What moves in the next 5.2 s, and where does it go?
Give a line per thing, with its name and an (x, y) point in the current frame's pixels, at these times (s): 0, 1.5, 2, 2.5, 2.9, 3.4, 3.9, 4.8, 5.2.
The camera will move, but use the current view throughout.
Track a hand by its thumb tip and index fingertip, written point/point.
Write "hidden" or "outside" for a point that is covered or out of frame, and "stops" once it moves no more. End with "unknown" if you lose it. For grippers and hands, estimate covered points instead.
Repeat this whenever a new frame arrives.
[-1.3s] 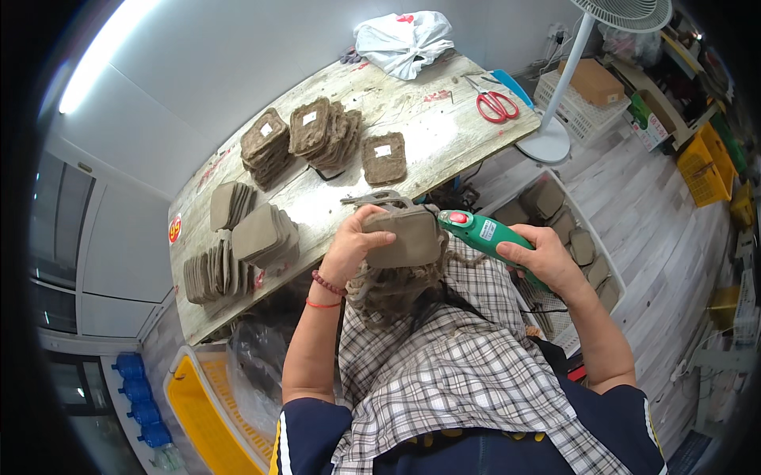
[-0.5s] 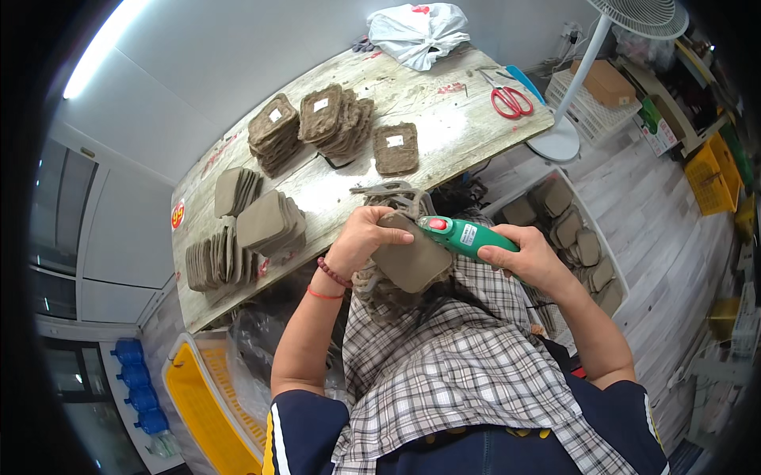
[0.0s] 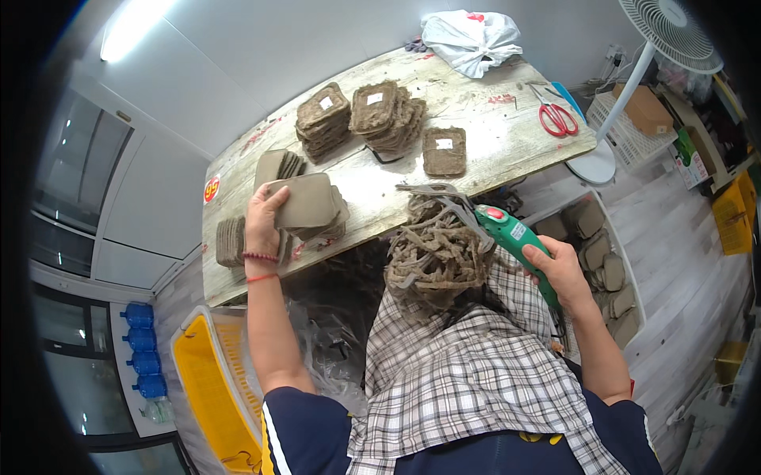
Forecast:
green electric scissors: (515, 237) (529, 228) (542, 213) (558, 229) (542, 238) (537, 238) (521, 247) (515, 234) (521, 238)
brown fabric pad: (445, 152) (454, 148) (482, 176) (479, 198) (476, 220) (451, 222) (446, 236) (284, 196) (288, 199)
left hand: (293, 190)/(293, 180) (458, 160)/(447, 146) (488, 190)/(478, 174) (473, 206)/(475, 186) (470, 229)/(475, 203) (442, 216)/(437, 201) (442, 222)/(443, 210) (274, 187)/(275, 180) (367, 120)/(351, 115)
right hand: (523, 247)/(518, 253) (531, 250)/(534, 239) (545, 234)/(546, 226) (564, 250)/(565, 237) (546, 258)/(555, 237) (548, 255)/(544, 251) (534, 264)/(531, 256) (525, 245)/(521, 249) (531, 249)/(528, 253)

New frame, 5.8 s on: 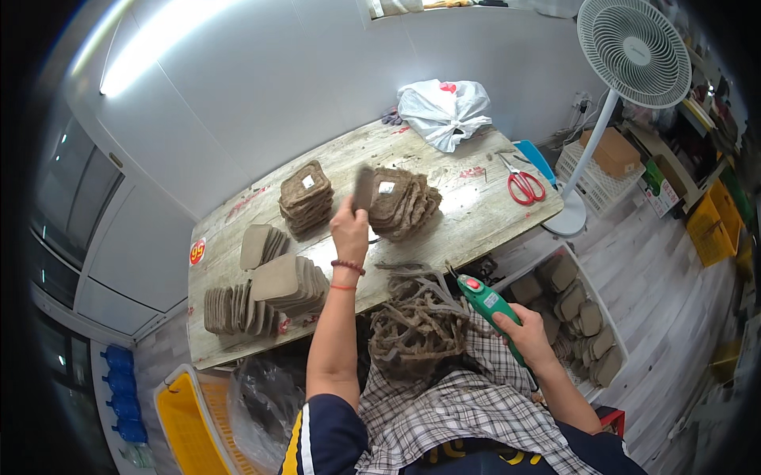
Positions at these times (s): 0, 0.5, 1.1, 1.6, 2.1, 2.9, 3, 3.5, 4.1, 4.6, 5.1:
green electric scissors: (490, 305) (490, 293) (503, 283) (515, 302) (492, 307) (479, 323) (476, 323) (462, 300) (514, 304) (506, 304) (491, 286)
brown fabric pad: (363, 190) (412, 232) (444, 260) (438, 280) (438, 309) (403, 321) (408, 324) (418, 328) (335, 298) (276, 272) (276, 272)
brown fabric pad: (388, 195) (388, 195) (388, 195) (388, 195) (388, 195) (388, 195) (388, 195) (388, 195) (388, 195) (392, 186) (394, 219)
left hand: (358, 212)/(359, 198) (414, 238)/(405, 227) (447, 270)/(441, 254) (431, 290)/(433, 268) (432, 317)/(439, 294) (399, 306)/(396, 299) (407, 310)/(404, 302) (409, 307)/(410, 293) (297, 235)/(287, 223) (387, 204)/(384, 185) (388, 223)/(384, 216)
right hand: (496, 315)/(495, 314) (492, 313)/(498, 300) (504, 305)/(507, 292) (520, 322)/(524, 304) (500, 327)/(505, 311) (491, 336)/(491, 326) (489, 337)/(489, 324) (479, 312)/(476, 310) (523, 311)/(520, 316) (513, 314)/(509, 316) (495, 305)/(501, 294)

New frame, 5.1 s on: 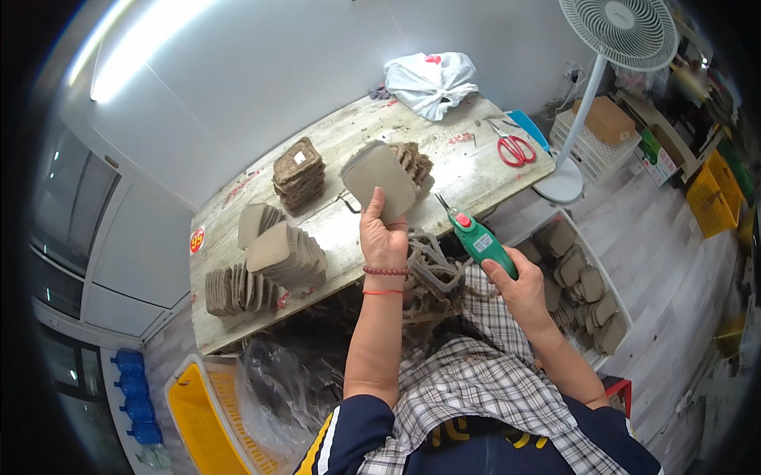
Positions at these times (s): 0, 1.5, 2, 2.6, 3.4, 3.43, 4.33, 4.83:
green electric scissors: (482, 243) (511, 269) (494, 268) (490, 280) (481, 269) (487, 269) (495, 268) (485, 252)
brown fabric pad: (379, 182) (438, 253) (436, 280) (415, 277) (370, 275) (337, 264) (266, 244) (266, 244)
brown fabric pad: hidden (382, 169) (382, 169) (382, 169) (382, 169) (382, 169) (373, 154) (403, 189)
left hand: (375, 188)/(372, 182) (430, 263)/(434, 238) (428, 286)/(435, 265) (410, 261)/(407, 254) (351, 257)/(351, 237) (324, 245)/(322, 226) (367, 171)/(366, 157) (397, 199)/(392, 188)
right hand: (486, 263)/(492, 253) (519, 288)/(524, 268) (504, 284)/(504, 278) (501, 293)/(501, 290) (491, 279)/(488, 282) (498, 278)/(494, 283) (502, 281)/(501, 280) (488, 272)/(492, 262)

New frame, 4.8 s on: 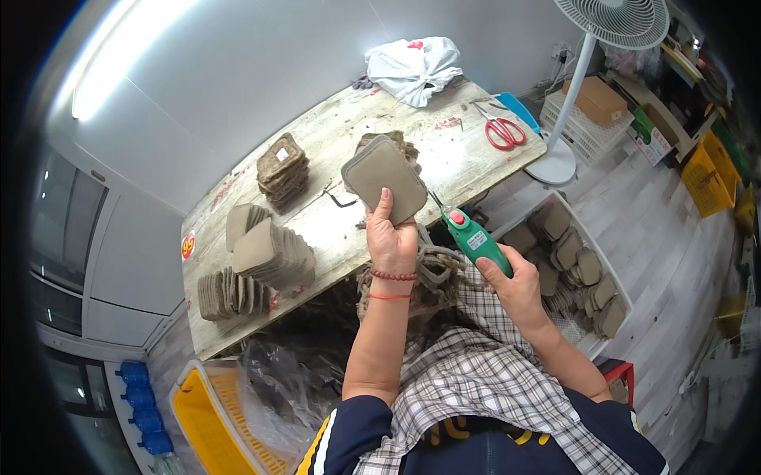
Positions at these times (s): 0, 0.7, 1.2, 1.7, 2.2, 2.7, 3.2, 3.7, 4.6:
green electric scissors: (477, 241) (495, 224) (509, 250) (491, 254) (490, 266) (475, 268) (479, 259) (459, 268) (488, 258)
brown fabric pad: (385, 180) (434, 209) (428, 230) (432, 261) (403, 261) (420, 281) (394, 274) (394, 278) (252, 242)
left hand: (382, 191)/(377, 180) (434, 221)/(428, 205) (416, 238)/(417, 212) (423, 267)/(430, 245) (395, 249)/(390, 238) (418, 267)/(416, 256) (383, 257)/(383, 251) (385, 261)/(385, 254) (368, 180)/(354, 164)
right hand: (480, 262)/(485, 251) (498, 245)/(499, 237) (519, 269)/(521, 254) (502, 270)/(502, 263) (503, 278)/(501, 274) (488, 282)/(489, 276) (490, 273)/(490, 267) (474, 281)/(475, 270) (497, 271)/(495, 271)

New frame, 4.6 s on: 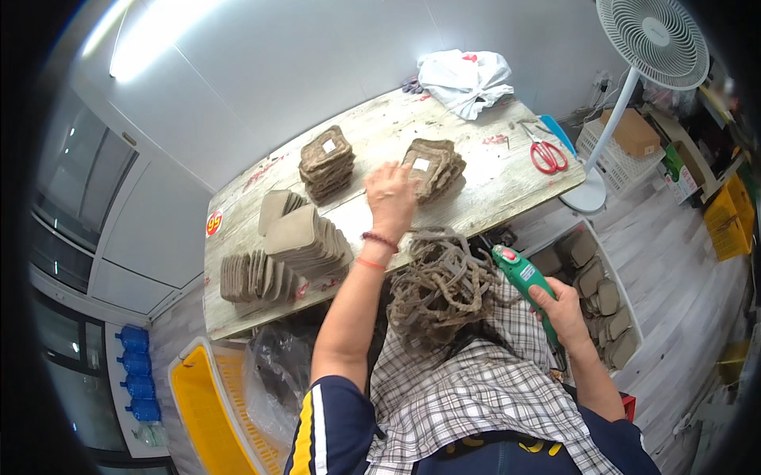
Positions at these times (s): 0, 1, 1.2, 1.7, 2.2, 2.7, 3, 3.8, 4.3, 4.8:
green electric scissors: (524, 275) (517, 261) (520, 261) (533, 244) (544, 264) (527, 270) (527, 276) (505, 283) (528, 271) (531, 276)
brown fabric pad: (423, 167) (436, 188) (447, 190) (475, 217) (466, 238) (468, 267) (448, 271) (452, 296) (286, 219) (291, 218)
left hand: (417, 183)/(405, 166) (435, 201)/(431, 187) (448, 205)/(444, 192) (477, 234)/(472, 217) (456, 248)/(456, 228) (460, 275)/(464, 253) (438, 266)/(438, 248) (455, 282)/(457, 269) (268, 209)/(269, 201) (416, 179)/(405, 167)
right hand: (532, 289)/(529, 289) (517, 282)/(524, 270) (520, 283)/(526, 270) (534, 266)/(536, 259) (551, 284)/(550, 273) (533, 288)/(537, 274) (538, 289)/(534, 285) (519, 296)/(515, 291) (537, 285)/(532, 288) (540, 289)/(535, 291)

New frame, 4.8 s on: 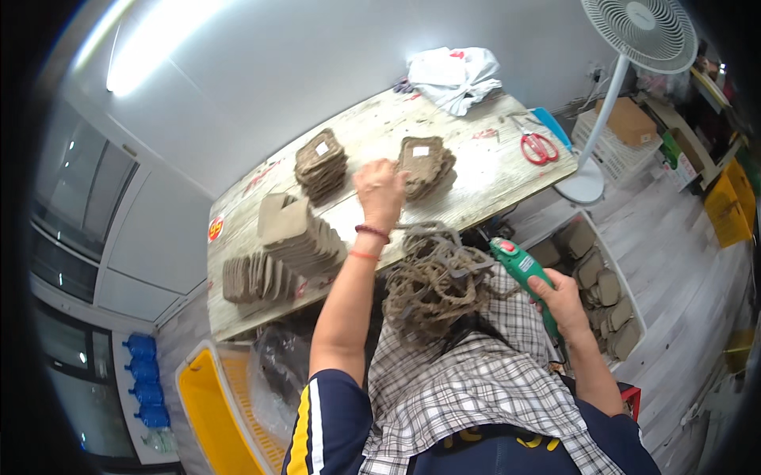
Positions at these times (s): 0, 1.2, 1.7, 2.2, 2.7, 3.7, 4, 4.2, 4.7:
green electric scissors: (523, 267) (513, 257) (530, 238) (541, 261) (523, 261) (505, 277) (498, 259) (525, 246) (505, 261)
brown fabric pad: (421, 158) (442, 190) (473, 213) (465, 232) (465, 263) (452, 287) (451, 288) (433, 219) (436, 212)
left hand: (407, 175)/(395, 165) (442, 202)/(443, 192) (475, 227)/(477, 215) (455, 243)/(455, 224) (455, 270)/(459, 252) (451, 275)/(453, 266) (455, 270)/(457, 261) (424, 228)/(423, 215) (444, 223)/(435, 206)
right hand: (532, 279)/(529, 282) (514, 276)/(522, 266) (532, 257)/(534, 250) (548, 280)/(551, 267) (531, 277)/(529, 272) (517, 289)/(516, 283) (509, 271)/(506, 270) (531, 259)/(524, 262) (509, 280)/(514, 272)

